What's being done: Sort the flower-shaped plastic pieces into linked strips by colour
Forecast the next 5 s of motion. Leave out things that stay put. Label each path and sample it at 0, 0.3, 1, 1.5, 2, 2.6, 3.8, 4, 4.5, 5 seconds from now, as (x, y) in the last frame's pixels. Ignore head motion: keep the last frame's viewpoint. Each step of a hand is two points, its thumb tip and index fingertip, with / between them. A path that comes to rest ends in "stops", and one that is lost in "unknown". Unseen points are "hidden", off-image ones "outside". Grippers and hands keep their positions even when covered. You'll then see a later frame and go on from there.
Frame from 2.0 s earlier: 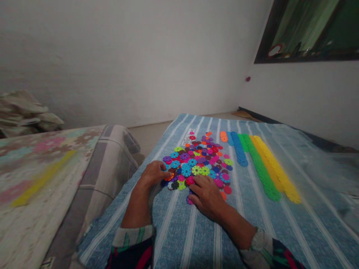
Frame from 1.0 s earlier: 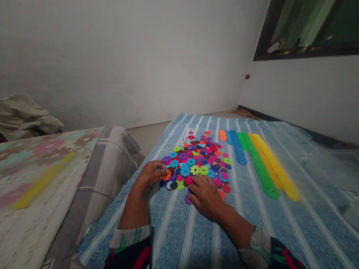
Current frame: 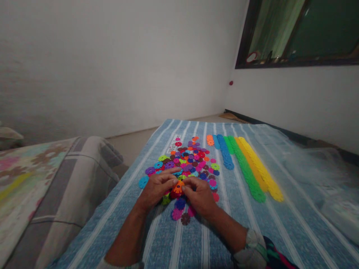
orange flower-shaped plastic piece: (179, 188) (201, 153) (209, 143) stops
orange flower-shaped plastic piece: hidden hidden hidden hidden hidden hidden (184, 167) (184, 167) (187, 166) (191, 165)
left hand: (179, 180)/(177, 188) (166, 173)/(167, 175) (149, 173)/(149, 175) (148, 173)/(148, 176) (147, 174)/(149, 177) (151, 177)/(150, 174) (151, 180)/(153, 179) (151, 181)/(153, 179) (149, 184)/(153, 179) (153, 178)/(154, 179)
right hand: (183, 188)/(179, 188) (205, 152)/(201, 152) (214, 141)/(211, 141) (209, 146)/(207, 147) (178, 188)/(179, 183) (168, 222)/(173, 214) (180, 189)/(185, 191) (185, 178)/(187, 181) (185, 176)/(186, 173) (195, 161)/(192, 164)

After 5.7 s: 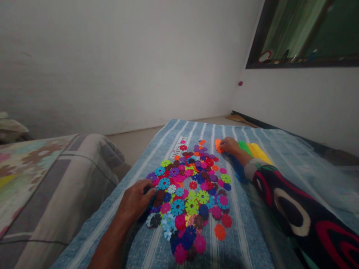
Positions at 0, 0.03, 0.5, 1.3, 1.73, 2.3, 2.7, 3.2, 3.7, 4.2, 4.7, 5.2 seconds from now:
orange flower-shaped plastic piece: hidden hidden hidden (177, 186) (177, 186) (180, 183) (182, 180) (196, 179) (219, 149) (219, 150) stops

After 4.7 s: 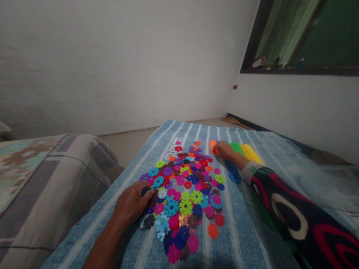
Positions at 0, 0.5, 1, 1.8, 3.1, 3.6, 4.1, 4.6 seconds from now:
left hand: (152, 190)/(152, 191) (153, 190)/(153, 191) (153, 189)/(154, 192) (150, 194)/(156, 190) (148, 192)/(152, 190) (150, 188)/(155, 184) stops
right hand: (217, 153)/(214, 152) (210, 157)/(208, 156) (181, 194)/(183, 187) (174, 196)/(176, 194) (165, 223)/(166, 211) (177, 223)/(177, 212) (193, 206)/(194, 202) (178, 229)/(182, 218)

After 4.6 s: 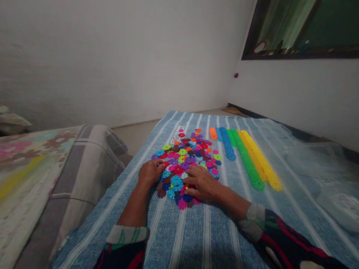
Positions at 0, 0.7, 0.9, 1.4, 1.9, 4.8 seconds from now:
yellow flower-shaped plastic piece: hidden hidden hidden hidden (189, 181) (280, 184)
left hand: (163, 164)/(164, 163) (164, 165)/(165, 166) (165, 166)/(166, 167) (167, 165)/(163, 161) (172, 172)/(168, 162) unknown
right hand: (183, 191)/(185, 185) (181, 178)/(184, 177) (184, 178)/(186, 177) (176, 184)/(179, 177) (186, 173)/(188, 174) (280, 181)/(274, 179)

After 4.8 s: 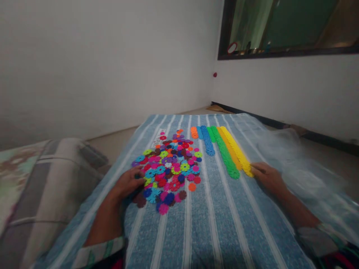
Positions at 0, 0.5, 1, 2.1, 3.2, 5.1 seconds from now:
right hand: (252, 169)/(248, 168) (229, 177)/(225, 177) (201, 185)/(196, 187) (191, 194)/(189, 194) (191, 193)/(187, 188) (198, 173)/(195, 178)

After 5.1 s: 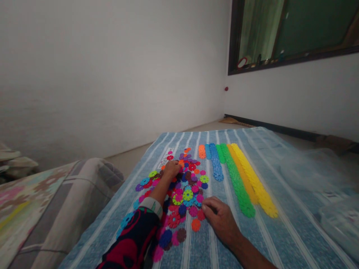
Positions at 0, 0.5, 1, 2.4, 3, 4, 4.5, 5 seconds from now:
orange flower-shaped plastic piece: (181, 163) (192, 157) (202, 154) (203, 158) stops
left hand: (179, 167)/(180, 170) (190, 157)/(191, 162) (200, 154)/(202, 156) (185, 183)/(185, 183) (178, 175)/(180, 175) (180, 172)/(182, 171) (172, 170)/(173, 169) (176, 170)/(177, 168)

